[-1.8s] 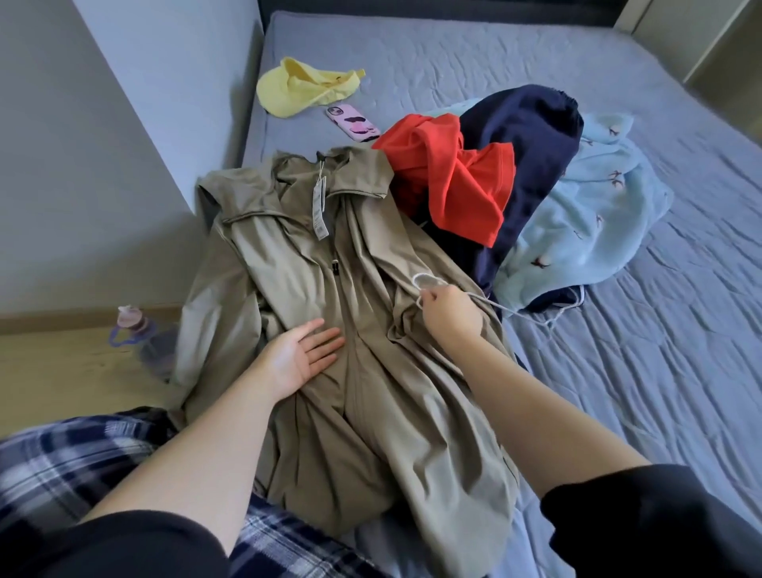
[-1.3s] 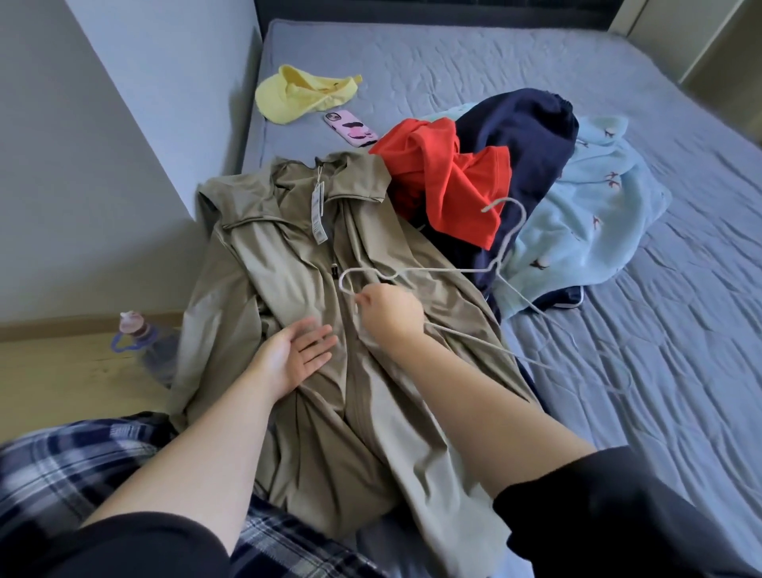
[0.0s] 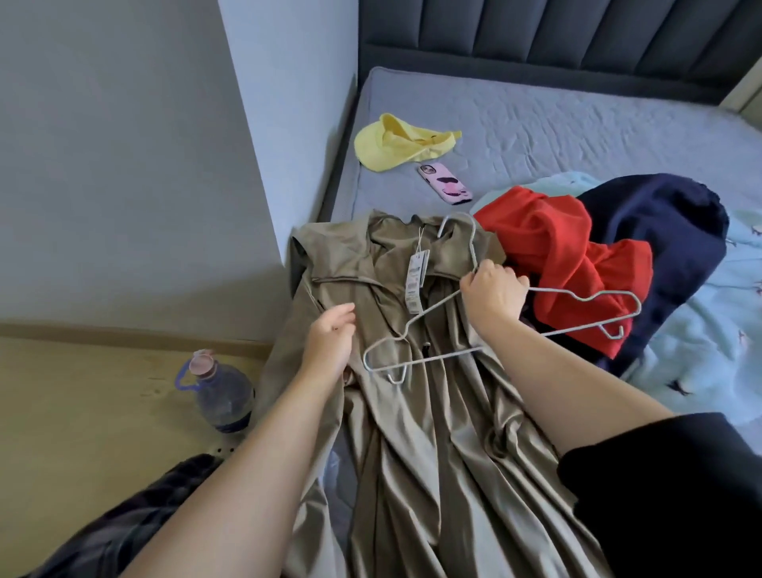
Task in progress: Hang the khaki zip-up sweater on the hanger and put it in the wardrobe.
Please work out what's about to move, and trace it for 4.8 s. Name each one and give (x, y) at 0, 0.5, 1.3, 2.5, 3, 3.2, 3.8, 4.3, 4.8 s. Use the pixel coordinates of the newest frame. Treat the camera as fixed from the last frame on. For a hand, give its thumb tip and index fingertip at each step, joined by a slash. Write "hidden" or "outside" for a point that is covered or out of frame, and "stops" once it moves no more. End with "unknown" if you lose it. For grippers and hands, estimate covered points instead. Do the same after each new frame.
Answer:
khaki zip-up sweater: (423, 423) (423, 423) (429, 418) (411, 411) (422, 411) (424, 422) (424, 428) (420, 433) (422, 422)
white wire hanger: (491, 307) (480, 334) (498, 254) (444, 206) (455, 208) (401, 225) (337, 266) (315, 274) (262, 290)
left hand: (347, 325)/(354, 306) (333, 278)/(340, 272) (306, 300)/(304, 265) (186, 340)/(197, 339) (221, 320)/(216, 271) (287, 326)/(280, 359) (293, 328)/(292, 348) (320, 340)/(309, 355) (250, 334)/(258, 344)
right hand: (477, 270)/(482, 277) (467, 307)/(474, 316) (492, 213)/(495, 229) (417, 209)/(419, 228) (433, 214)/(437, 240) (380, 233)/(402, 256) (313, 300)/(344, 308) (304, 298)/(312, 307) (454, 295)/(470, 302)

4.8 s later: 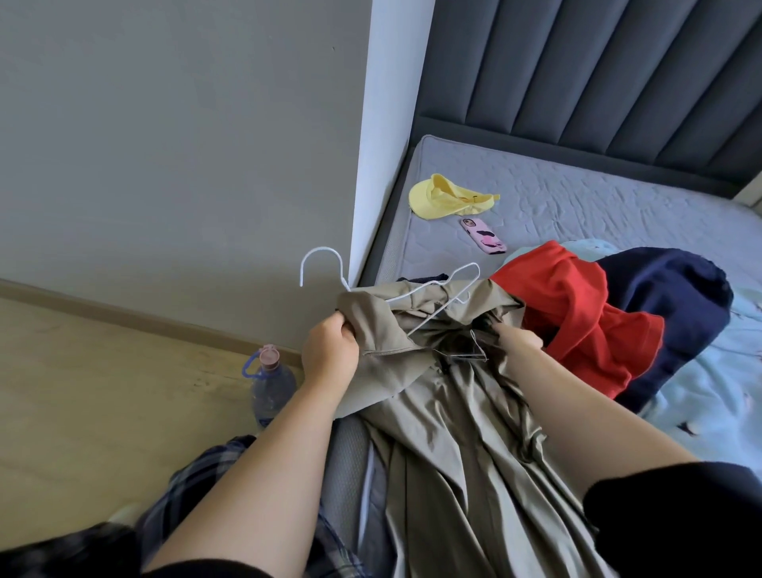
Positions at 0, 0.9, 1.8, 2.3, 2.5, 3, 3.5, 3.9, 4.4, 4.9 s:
khaki zip-up sweater: (452, 435) (479, 429) (482, 438) (469, 420) (458, 356) outside outside hidden hidden outside
white wire hanger: (355, 293) (307, 289) (359, 287) (360, 222) outside hidden hidden hidden hidden hidden
left hand: (339, 327)/(347, 334) (302, 329)/(310, 329) (342, 323)/(349, 329) (341, 266)/(354, 269) (325, 84)/(338, 100) unknown
right hand: (493, 324)/(505, 333) (532, 264)/(528, 265) (400, 296)/(379, 276) (429, 240)/(434, 254) (481, 68)/(467, 82) unknown

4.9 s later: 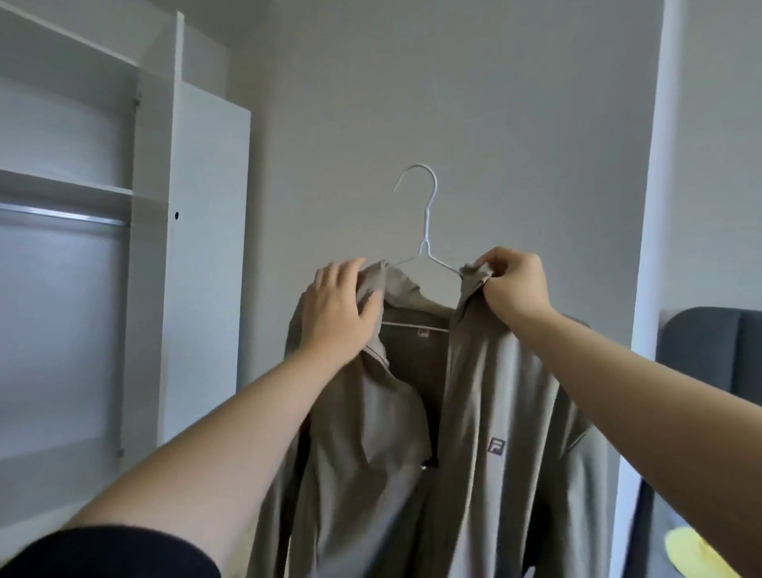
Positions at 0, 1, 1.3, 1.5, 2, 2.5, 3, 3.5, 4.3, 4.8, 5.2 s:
khaki zip-up sweater: (429, 465) (438, 506) (420, 530) (448, 552) (455, 559) (441, 549) (473, 528) (494, 542) outside outside outside
white wire hanger: (425, 256) (435, 300) (439, 314) (465, 321) (498, 352) (445, 327) (462, 302) (479, 307) outside outside outside
left hand: (373, 289)/(363, 269) (380, 310)/(368, 322) (388, 323)/(373, 330) (414, 326)/(405, 339) (439, 350)/(439, 319) (395, 346)/(383, 353) (404, 386)/(417, 374) (407, 332)/(395, 346) (593, 164)/(592, 192) outside outside
right hand: (490, 277)/(471, 275) (516, 299)/(502, 305) (493, 308)/(509, 326) (459, 364)/(473, 377) (463, 357)/(456, 367) (522, 367)/(542, 379) (531, 324)/(531, 333) (545, 331)/(542, 340) outside outside outside

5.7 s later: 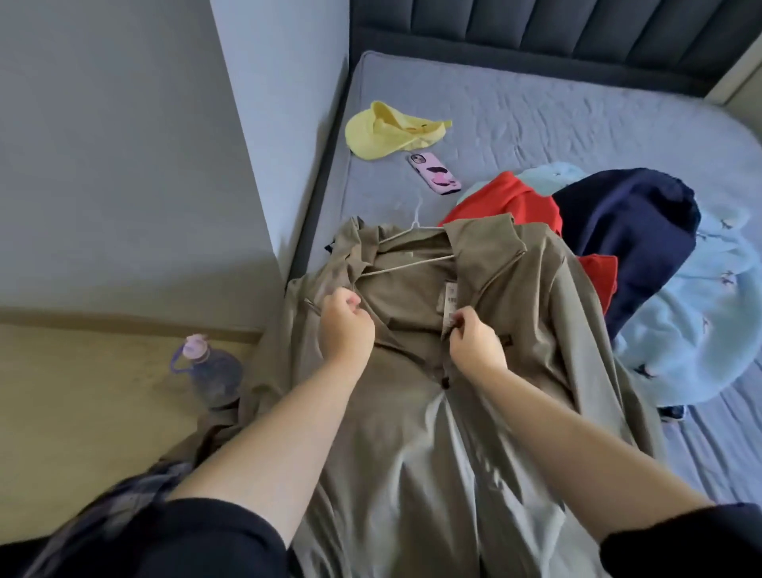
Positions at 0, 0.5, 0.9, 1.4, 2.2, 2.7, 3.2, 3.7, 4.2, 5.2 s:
khaki zip-up sweater: (446, 417) (441, 421) (445, 423) (441, 419) (441, 412) (428, 414) (420, 412) (417, 415) (413, 416) (368, 325)
white wire hanger: (416, 232) (416, 232) (416, 232) (416, 232) (416, 232) (416, 232) (416, 232) (416, 232) (400, 259) outside
left hand: (347, 314)/(359, 303) (436, 409)/(399, 363) (454, 424)/(394, 364) (446, 425)/(395, 362) (435, 382)/(409, 396) (428, 380)/(394, 390) (403, 358)/(377, 370) (397, 332)/(369, 349) (388, 329)/(368, 348) (263, 56)/(276, 69)
right hand: (460, 331)/(453, 323) (450, 390)/(438, 375) (445, 384)/(443, 381) (432, 337)/(431, 336) (436, 353)/(432, 359) (420, 298)/(418, 302) (422, 275)/(420, 275) (414, 273)/(410, 273) (432, 269)/(436, 268) outside

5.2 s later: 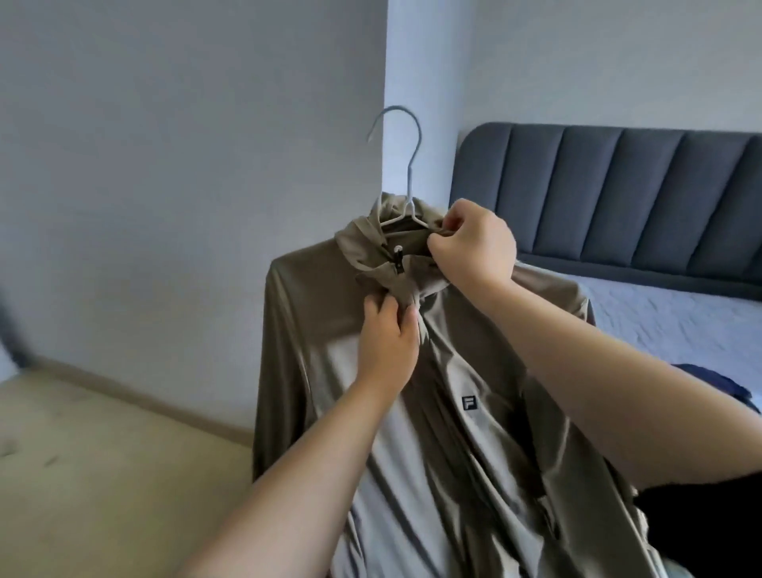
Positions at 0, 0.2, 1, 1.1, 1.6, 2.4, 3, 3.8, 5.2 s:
khaki zip-up sweater: (441, 423) (367, 331) outside outside outside outside outside outside outside
white wire hanger: (410, 217) (309, 64) outside outside outside outside outside outside outside
left hand: (411, 303)/(413, 304) (328, 197)/(326, 200) outside outside outside outside outside outside outside
right hand: (440, 239)/(444, 235) (364, 106)/(361, 96) outside outside outside outside outside outside outside

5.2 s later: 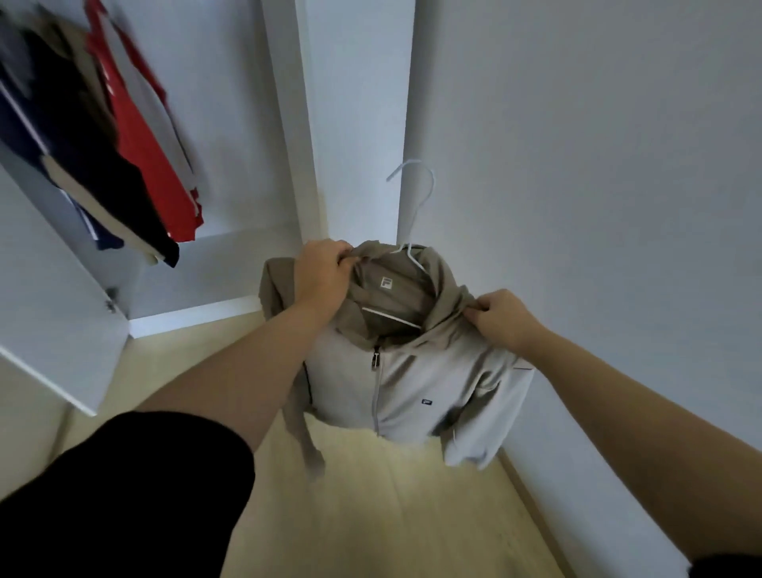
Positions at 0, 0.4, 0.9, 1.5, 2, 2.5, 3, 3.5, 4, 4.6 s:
khaki zip-up sweater: (393, 375) (329, 315) (274, 287) (246, 207) (249, 152) (243, 171) (229, 181) (216, 140) stops
white wire hanger: (405, 250) (195, 106) (70, 27) outside outside outside outside outside outside hidden
left hand: (352, 252)/(351, 256) (196, 162)/(197, 144) (131, 135)/(126, 145) (138, 60)/(140, 69) (127, 31)/(125, 34) (130, 45)/(133, 50) (143, 39)/(150, 42) (165, 42)/(161, 25) (137, 29)/outside (189, 56)/outside
right hand: (468, 310)/(484, 326) (287, 181)/(296, 201) (154, 85)/(182, 104) (160, 31)/(166, 40) (145, 3)/(144, 5) (157, 32)/(166, 41) (157, 48)/(157, 49) (193, 37)/(192, 30) (157, 23)/(177, 2) (222, 63)/(271, 29)

